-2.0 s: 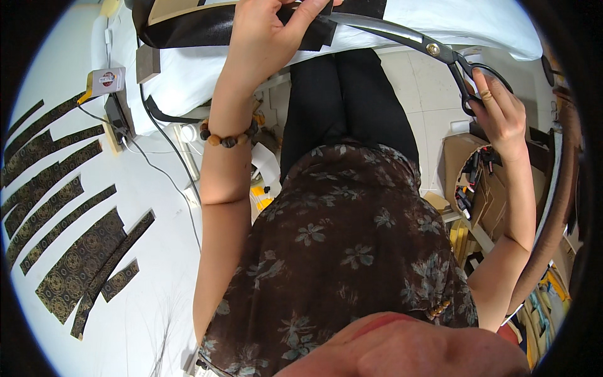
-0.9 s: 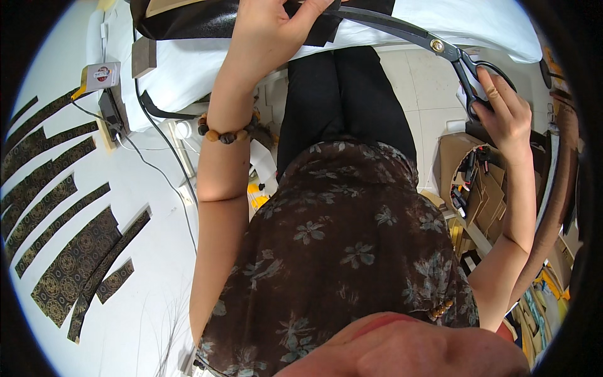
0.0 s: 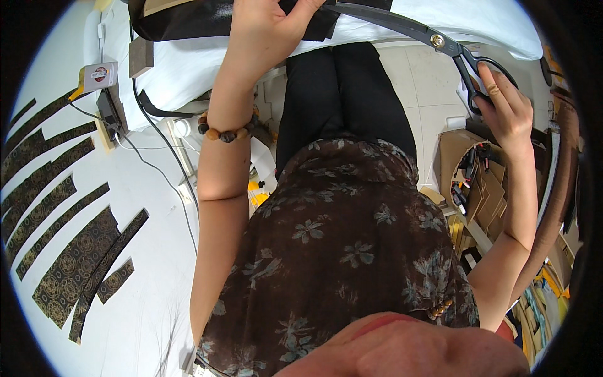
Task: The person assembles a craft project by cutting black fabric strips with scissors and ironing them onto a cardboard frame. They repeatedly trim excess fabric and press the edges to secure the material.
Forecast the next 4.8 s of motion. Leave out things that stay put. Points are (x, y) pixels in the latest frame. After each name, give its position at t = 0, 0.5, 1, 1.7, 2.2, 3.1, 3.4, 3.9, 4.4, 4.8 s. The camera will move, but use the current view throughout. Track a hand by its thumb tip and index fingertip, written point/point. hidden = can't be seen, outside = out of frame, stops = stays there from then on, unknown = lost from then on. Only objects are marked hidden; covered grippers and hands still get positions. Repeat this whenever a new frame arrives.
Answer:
large black tailor's scissors: (438, 41) (438, 39) (496, 48) (467, 20) (458, 22) (464, 22) outside hidden hidden outside
cardboard frame with black fabric: (221, 9) (224, 9) outside outside outside outside outside outside outside outside
small black fabric scrap: hidden hidden (228, 91) (136, 122) hidden hidden hidden hidden hidden hidden
left hand: outside outside (205, 94)/(209, 78) (138, 117)/(139, 121) (156, 100)/(144, 115) (212, 37)/(202, 29) (197, 54)/(188, 44) (186, 33)/(177, 35) (224, 31)/(222, 29) unknown
right hand: (482, 95)/(478, 61) (481, 91)/(477, 59) (480, 84)/(493, 72) (453, 64)/(461, 50) (447, 71)/(458, 55) (453, 57)/(459, 51) (460, 28)/(461, 23) unknown

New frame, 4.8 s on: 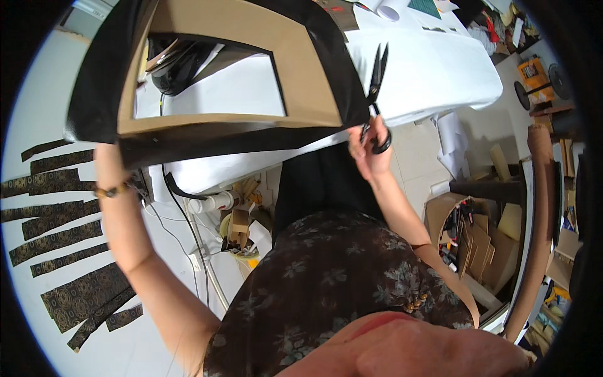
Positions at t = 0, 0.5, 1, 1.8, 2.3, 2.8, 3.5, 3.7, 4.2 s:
large black tailor's scissors: (373, 96) (372, 152) (326, 205) (287, 204) (285, 201) stops
cardboard frame with black fabric: (221, 71) (220, 103) (220, 151) (197, 147) stops
right hand: (381, 116)/(360, 125) (360, 181)/(358, 182) (346, 227)/(339, 229) (309, 220)/(305, 233) (302, 213)/(309, 228) (303, 209)/(308, 225) stops

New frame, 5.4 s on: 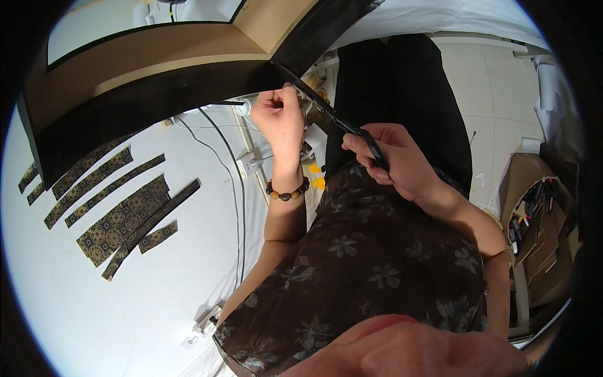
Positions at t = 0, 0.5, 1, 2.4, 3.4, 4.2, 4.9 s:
large black tailor's scissors: (328, 110) (327, 110) (326, 111) (510, 68) (468, 76) (470, 74) (472, 73)
cardboard frame with black fabric: (192, 46) (192, 45) hidden outside (297, 20) (303, 22) (306, 22)
right hand: (348, 135)/(365, 158) (345, 136)/(357, 157) (345, 138)/(354, 158) (503, 128)/(501, 110) (469, 134)/(474, 126) (472, 127)/(477, 120) (473, 129)/(478, 120)

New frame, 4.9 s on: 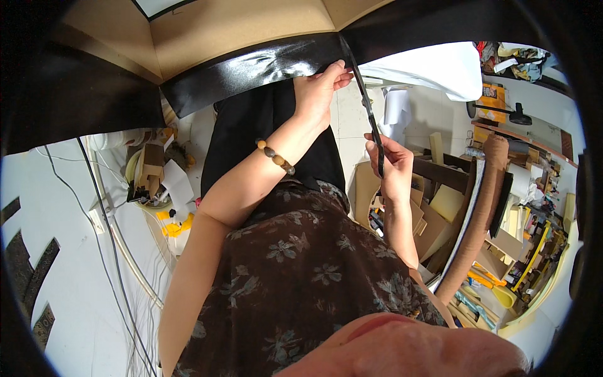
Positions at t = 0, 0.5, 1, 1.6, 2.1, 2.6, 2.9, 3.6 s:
left hand: (343, 63)/(345, 66) (342, 62)/(345, 65) (342, 63)/(345, 64) (343, 63)/(343, 65) (337, 73)/(341, 74) stops
right hand: (367, 145)/(366, 138) (368, 144)/(365, 139) (370, 139)/(366, 135) (368, 139)/(367, 132) (369, 147)/(364, 140) (361, 150)/(356, 142) stops

